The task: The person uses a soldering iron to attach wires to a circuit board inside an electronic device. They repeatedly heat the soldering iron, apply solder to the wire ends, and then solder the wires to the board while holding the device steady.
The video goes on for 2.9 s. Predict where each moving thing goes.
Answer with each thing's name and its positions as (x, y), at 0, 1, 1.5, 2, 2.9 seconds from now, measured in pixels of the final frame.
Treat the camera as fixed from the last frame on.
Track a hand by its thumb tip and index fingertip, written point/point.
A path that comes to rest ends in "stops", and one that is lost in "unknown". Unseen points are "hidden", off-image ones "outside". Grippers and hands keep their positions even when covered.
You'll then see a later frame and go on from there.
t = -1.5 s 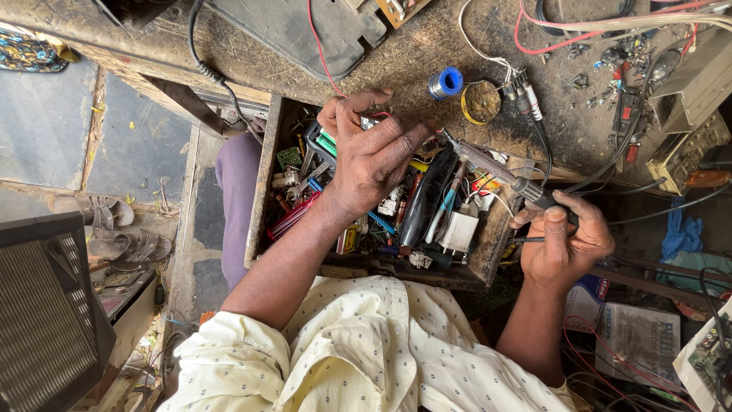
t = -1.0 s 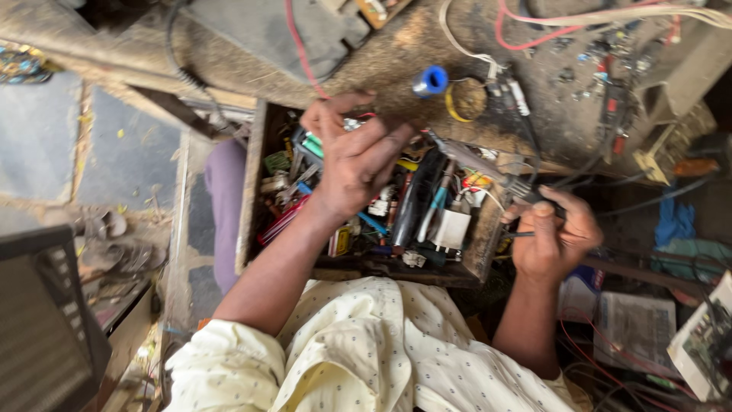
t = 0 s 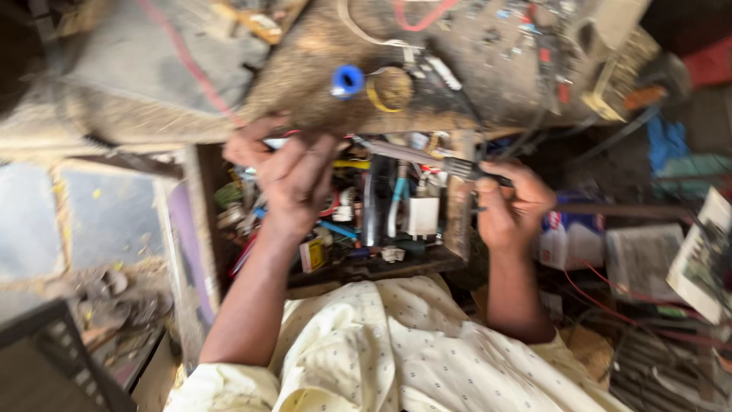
soldering iron with black handle: (446, 165) (463, 162) (462, 161) (453, 171) (599, 113)
thin red wire: (186, 57) (207, 68) (208, 71) (191, 58) (182, 67)
left hand: (341, 146)/(334, 137) (352, 147)/(346, 132) (358, 147)/(347, 132) (341, 151)/(337, 142) (325, 142)/(315, 144)
right hand: (485, 182)/(486, 170) (498, 176)/(496, 163) (501, 175)/(499, 163) (489, 184)/(490, 170) (601, 134)/(612, 124)

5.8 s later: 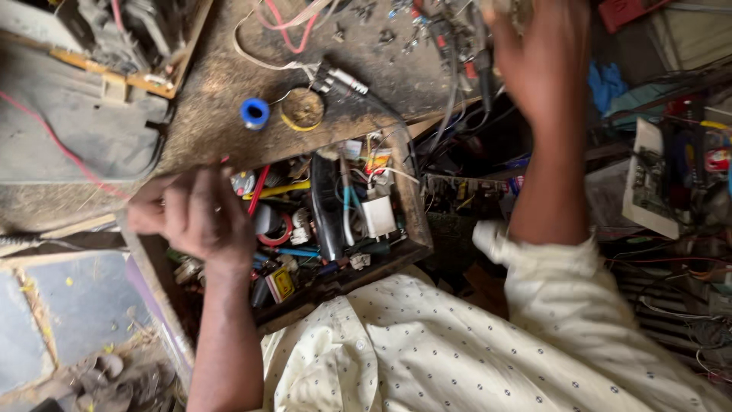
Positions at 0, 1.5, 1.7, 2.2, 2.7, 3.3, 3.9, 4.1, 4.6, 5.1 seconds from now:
soldering iron with black handle: hidden hidden outside (422, 39) (340, 53) (104, 89) (52, 88) (48, 87) (46, 90) (35, 94)
thin red wire: (55, 140) outside outside outside hidden hidden hidden hidden hidden hidden
left hand: (225, 167)/(218, 164) outside outside outside outside outside stops
right hand: (496, 32)/(525, 13) (495, 43)/(505, 33) (475, 37)/(487, 29) (458, 25)/(448, 56) (387, 49)/(359, 66) (164, 98)/(137, 85) (131, 101)/(90, 85) (128, 97)/(88, 82) (129, 100)/(83, 77) (117, 104)/(77, 90)

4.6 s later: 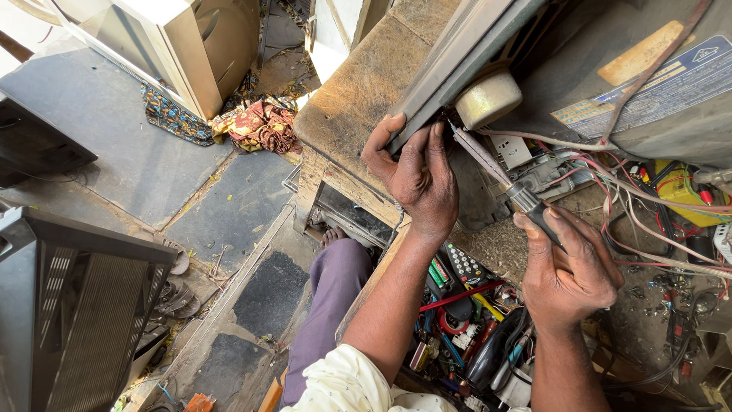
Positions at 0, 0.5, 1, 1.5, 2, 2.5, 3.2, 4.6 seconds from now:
soldering iron with black handle: (514, 190) (512, 189) (512, 187) (503, 190) (495, 191) (490, 190) (487, 187) (484, 183)
left hand: (438, 130)/(431, 127) (439, 130)/(432, 128) (437, 130)/(431, 126) (434, 128)/(428, 125) (432, 128)/(425, 125) (428, 125)/(419, 119) (427, 122)/(421, 119) (417, 118)/(412, 116)
right hand: (535, 221)/(550, 206) (530, 218)/(545, 209) (531, 217)/(541, 204) (518, 226)/(525, 214) (505, 225)/(515, 218) (501, 224)/(507, 216) (497, 223)/(502, 215) (497, 220)/(499, 211)

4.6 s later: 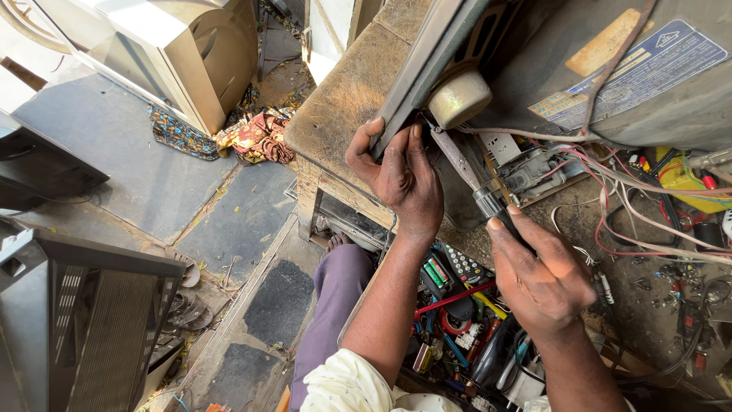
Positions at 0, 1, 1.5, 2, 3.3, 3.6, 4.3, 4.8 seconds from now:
soldering iron with black handle: (480, 192) (483, 187) (483, 185) (482, 185) (491, 186) (521, 211) (549, 245) (550, 244)
right hand: (494, 226)/(495, 218) (506, 222)/(497, 212) (506, 222)/(504, 208) (507, 220)/(499, 209) (508, 218)/(517, 206) (542, 245)/(560, 233) (570, 287)/(587, 277) (568, 287)/(587, 279)

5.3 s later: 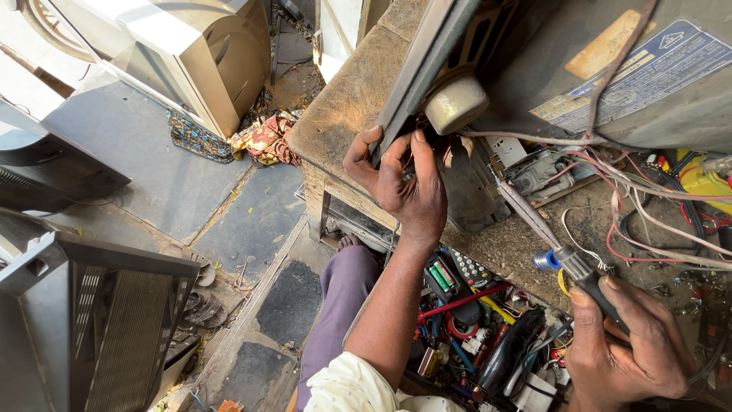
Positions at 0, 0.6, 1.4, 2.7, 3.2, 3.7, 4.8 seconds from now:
soldering iron with black handle: (564, 253) (516, 204) (508, 191) (505, 194) (500, 196) (496, 189) (508, 193)
left hand: (418, 139)/(409, 137) (422, 139)/(417, 138) (427, 143)/(422, 143) (428, 142)/(425, 144) (429, 143)/(426, 145) (425, 138)/(422, 140) (431, 143)/(429, 143)
right hand: (584, 295)/(607, 283) (540, 233)/(560, 224) (527, 218)/(546, 207) (520, 221)/(535, 211) (513, 222)/(528, 211) (509, 215)/(525, 206) (526, 212)/(530, 213)

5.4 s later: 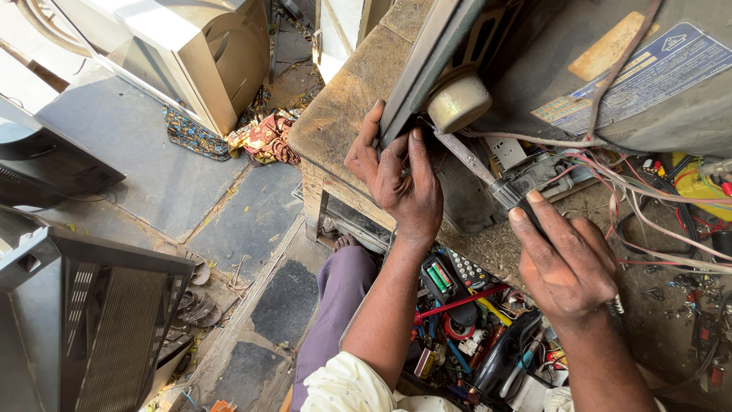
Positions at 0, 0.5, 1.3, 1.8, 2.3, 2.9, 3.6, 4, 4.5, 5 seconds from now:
soldering iron with black handle: (498, 187) (488, 184) (490, 188) (493, 193) (496, 193) (665, 312) outside outside outside hidden
thin red wire: hidden hidden hidden hidden hidden hidden hidden hidden (463, 205) (464, 234)
left hand: (416, 133)/(414, 137) (414, 128)/(411, 130) (418, 131)/(415, 133) (423, 132)/(421, 132) (422, 132)/(421, 133) (423, 134)/(421, 136) (418, 136)/(415, 141) (412, 193)/(410, 190) (456, 295)/(461, 295) (488, 325)/(500, 316)
right hand: (533, 218)/(517, 208) (521, 213)/(507, 206) (511, 215)/(507, 212) (510, 219)/(513, 218) (514, 220)/(522, 217) (677, 322)/(671, 303) (705, 363)/(705, 357) outside outside (688, 388)/(702, 380)

